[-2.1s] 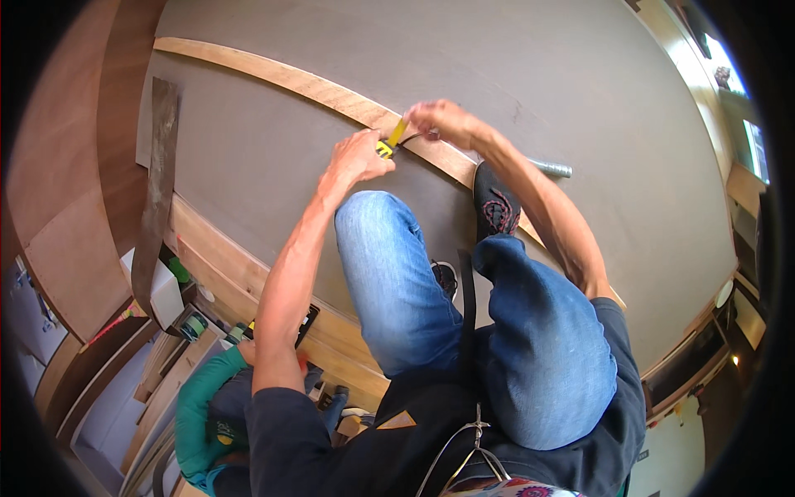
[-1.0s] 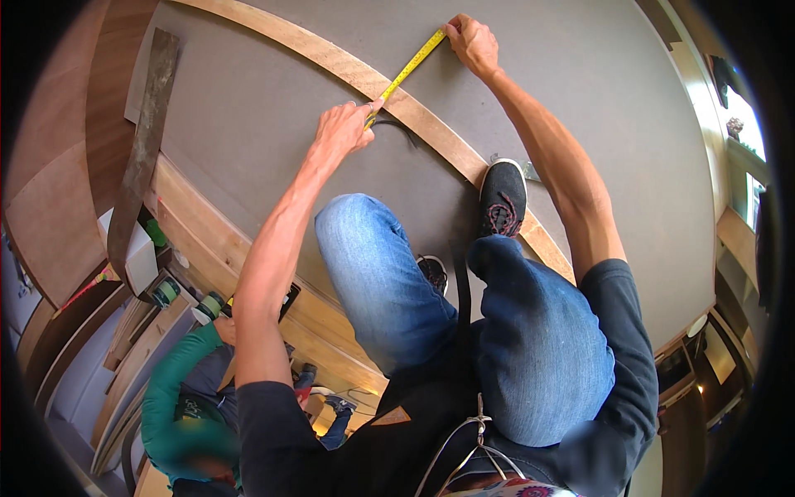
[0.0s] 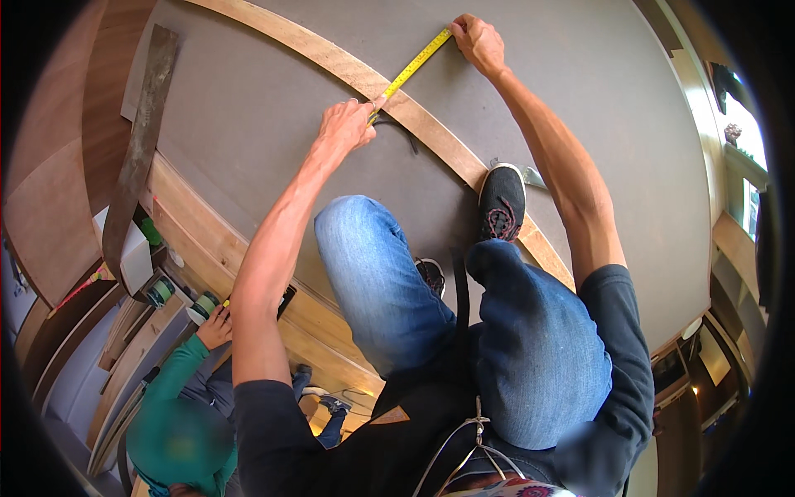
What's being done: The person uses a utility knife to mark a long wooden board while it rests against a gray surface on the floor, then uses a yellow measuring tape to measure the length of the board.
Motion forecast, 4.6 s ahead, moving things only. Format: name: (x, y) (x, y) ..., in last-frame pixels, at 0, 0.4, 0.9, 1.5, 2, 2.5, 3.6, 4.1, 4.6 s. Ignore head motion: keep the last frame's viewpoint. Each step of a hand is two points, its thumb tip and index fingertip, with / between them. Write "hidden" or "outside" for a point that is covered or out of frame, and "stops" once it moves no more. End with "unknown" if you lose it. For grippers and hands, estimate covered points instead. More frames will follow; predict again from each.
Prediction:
yellow tape measure: (371, 117) (373, 116) (373, 117) (377, 116) (379, 109) (330, 187) (348, 197) stops
long light wooden board: (397, 104) (397, 104) (397, 104) (397, 104) (397, 104) (397, 104) (403, 115) (432, 133) (440, 145)
left hand: (363, 127)/(382, 97) (365, 126)/(383, 97) (366, 128)/(381, 100) (369, 128)/(385, 98) (382, 121)/(388, 67) (333, 198)/(319, 156) (383, 102)/(339, 57) (344, 76)/(312, 42) (359, 86)/(325, 49)
right hand: (450, 24)/(456, 24) (451, 23)/(458, 24) (450, 23)/(457, 24) (456, 26)/(461, 27) (462, 28)/(465, 29) (523, 180)/(526, 175) (515, 232)/(527, 208) (498, 212)/(515, 195) (499, 223)/(518, 203)

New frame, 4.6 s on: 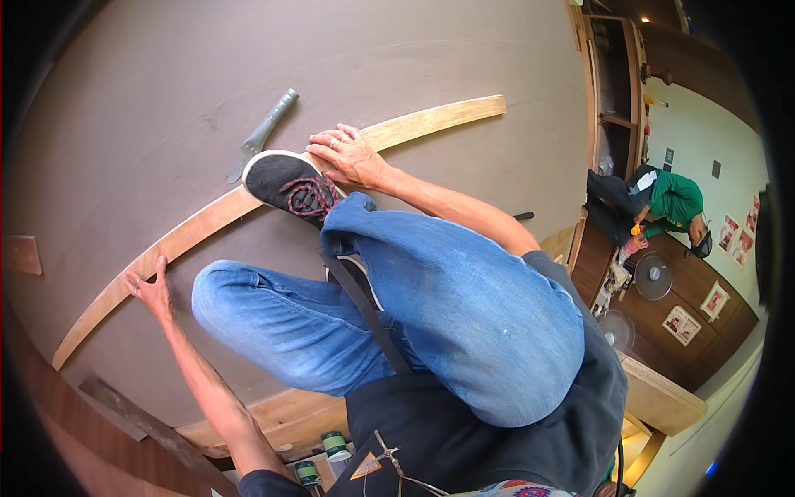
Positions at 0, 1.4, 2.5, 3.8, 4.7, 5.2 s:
long light wooden board: (226, 209) (234, 205) (170, 254) (159, 265) stops
gray-handled knife: (263, 132) (263, 132) (178, 181) (148, 253) (238, 191) (121, 267)
left hand: (161, 257)/(126, 271) (163, 255)/(130, 269) (174, 248)/(133, 267) (181, 250)/(140, 270) (179, 252)/(139, 271) (175, 247)/(132, 265)
right hand: (327, 175)/(309, 148) (329, 173)/(311, 146) (208, 166)/(205, 155) (169, 236)/(167, 226) (265, 175)/(265, 161) (140, 257)/(140, 242)

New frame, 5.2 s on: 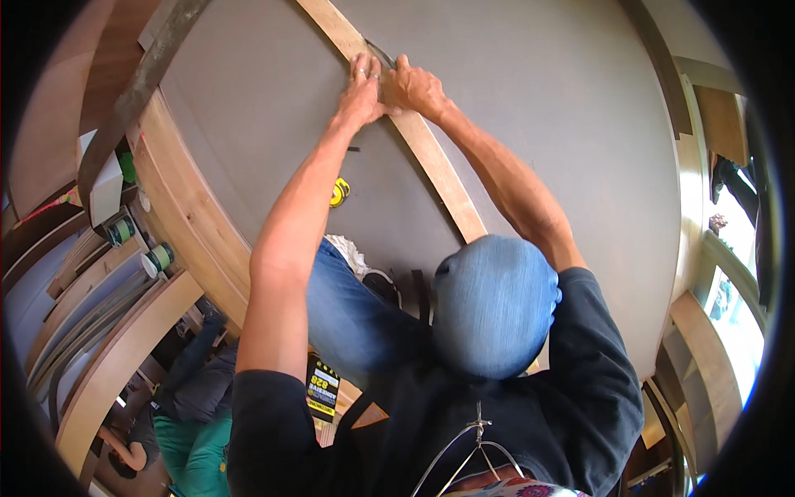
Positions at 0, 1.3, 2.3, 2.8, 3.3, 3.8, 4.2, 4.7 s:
gray-handled knife: (388, 60) (445, 142) (374, 40) (472, 43) (458, 25) (458, 24) (375, 28) (387, 72)
right hand: (390, 77)/(404, 75) (447, 157)/(459, 153) (379, 54)/(390, 48) (469, 54)/(483, 53) (442, 43)/(452, 42) (444, 43)/(455, 44) (372, 38)/(385, 33) (394, 89)/(401, 77)

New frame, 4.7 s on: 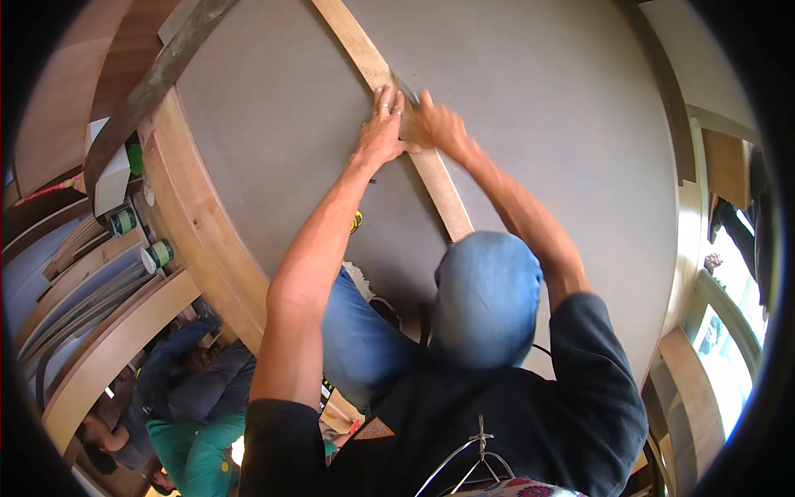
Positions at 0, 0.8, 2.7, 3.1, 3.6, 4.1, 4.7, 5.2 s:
gray-handled knife: (412, 97) (439, 143) (525, 223) (519, 288) (491, 252) (461, 217) (494, 264) (463, 191)
left hand: (416, 148)/(399, 92) (412, 150)/(393, 95) (395, 129)/(377, 78) (400, 122)/(384, 71) (409, 136)/(391, 84) (403, 138)/(383, 79) (398, 129)/(377, 73) (399, 128)/(381, 70)
right hand: (418, 116)/(426, 104) (447, 149)/(452, 139) (509, 243)/(518, 234) (503, 303)/(512, 295) (544, 340)/(554, 335) (460, 226)/(470, 222) (490, 270)/(499, 263) (459, 201)/(469, 198)

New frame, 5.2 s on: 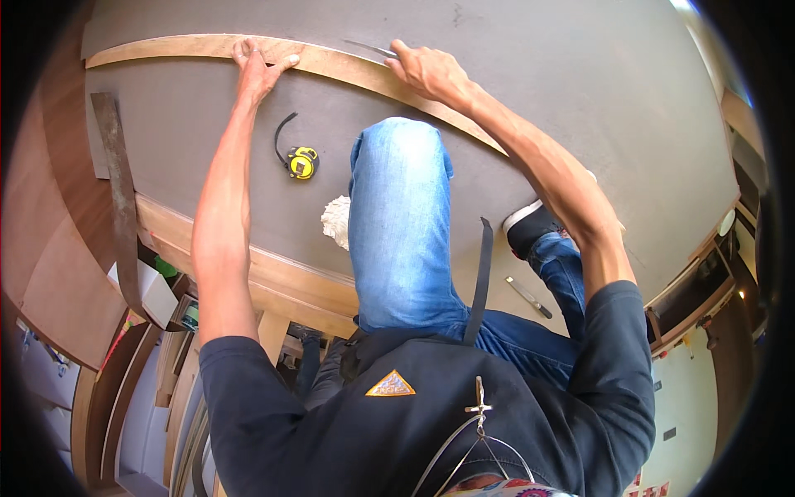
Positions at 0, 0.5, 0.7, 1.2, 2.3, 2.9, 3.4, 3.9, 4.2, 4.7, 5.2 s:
long light wooden board: (360, 72) (360, 72) (360, 72) (360, 72) (360, 72) (360, 72) (360, 72) (360, 72) (360, 72) (401, 73) (409, 70)
gray-handled knife: (385, 53) (542, 145) (413, 70) (514, 117) (430, 86) outside outside (568, 170) (600, 279) (569, 270) (570, 271)
large gray laminate sheet: (354, 106) (354, 106) (354, 106) (354, 106) (354, 106) (354, 106) (359, 110) (447, 148) stops
left hand: (298, 58)/(245, 36) (299, 59)/(248, 38) (297, 58)/(244, 38) (295, 62)/(243, 40) (296, 62)/(243, 42) (304, 60)/(249, 37) (298, 62)/(244, 40) (291, 61)/(256, 44) (274, 51)/(234, 36) (313, 82)/(319, 30) (303, 71)/(318, 33)
right hand: (388, 63)/(399, 54) (543, 149)/(550, 142) (421, 78)/(431, 71) (515, 125)/(522, 115) (437, 96)/(445, 84) (450, 2)/outside (436, 14)/(458, 9) (547, 168)/(548, 152) (576, 263)/(583, 259) (546, 255)/(555, 261) (545, 257)/(556, 261)

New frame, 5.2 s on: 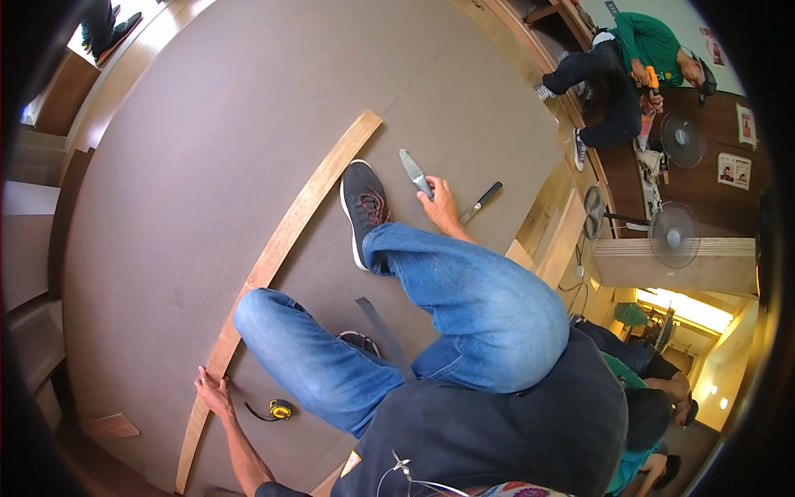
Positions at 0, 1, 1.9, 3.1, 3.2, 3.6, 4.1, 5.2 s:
long light wooden board: (261, 276) (305, 247) (275, 250) (315, 220) (312, 222) (318, 220) (311, 230) (315, 234)
left hand: (224, 381)/(198, 367) (281, 279)/(267, 272) (241, 340)/(215, 325) (241, 343)/(222, 323) (240, 344)/(222, 325) (245, 339)/(227, 320) (239, 351)/(218, 337) (238, 353)/(222, 338)
right hand: (419, 194)/(428, 177) (420, 151)/(427, 137) (400, 118)/(402, 122) (370, 99)/(411, 95) (368, 100)/(409, 96) (378, 98)/(414, 96) (385, 86)/(417, 86) (386, 91)/(421, 90)

